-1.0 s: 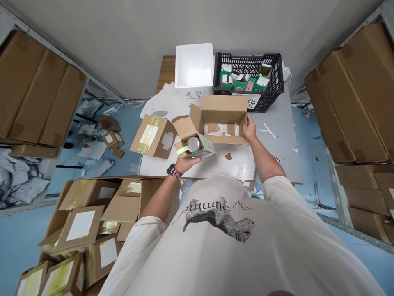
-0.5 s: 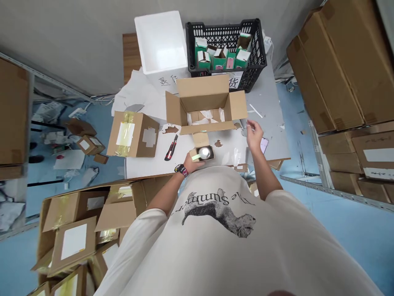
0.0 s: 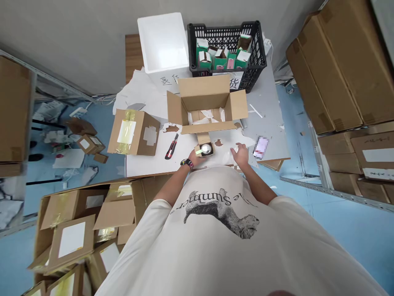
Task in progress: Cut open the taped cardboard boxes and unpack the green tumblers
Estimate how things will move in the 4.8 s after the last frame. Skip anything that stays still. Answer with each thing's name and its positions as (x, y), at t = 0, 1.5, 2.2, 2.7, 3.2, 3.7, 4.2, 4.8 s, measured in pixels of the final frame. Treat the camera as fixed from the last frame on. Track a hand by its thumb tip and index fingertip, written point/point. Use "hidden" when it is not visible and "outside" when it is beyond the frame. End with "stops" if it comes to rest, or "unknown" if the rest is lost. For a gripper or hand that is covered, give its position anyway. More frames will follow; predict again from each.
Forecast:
green tumbler: (206, 149) (207, 149) (207, 149) (204, 150) (206, 144) (202, 133) (205, 124) (204, 124)
clear plastic wrap: (238, 155) (246, 139) hidden hidden hidden hidden hidden hidden
left hand: (208, 157)/(204, 145) (195, 154)/(190, 138) (204, 159)/(197, 141) (208, 157)/(204, 147) (208, 157)/(204, 147) (184, 136)/(190, 135) (193, 137)/(198, 127) (196, 134)/(201, 122)
right hand: (230, 148)/(233, 145) (247, 134)/(245, 135) (212, 131)/(210, 132) (202, 153)/(201, 148) (207, 143)/(205, 133) (212, 122)/(215, 109) (219, 111)/(210, 97) (209, 109)/(201, 93)

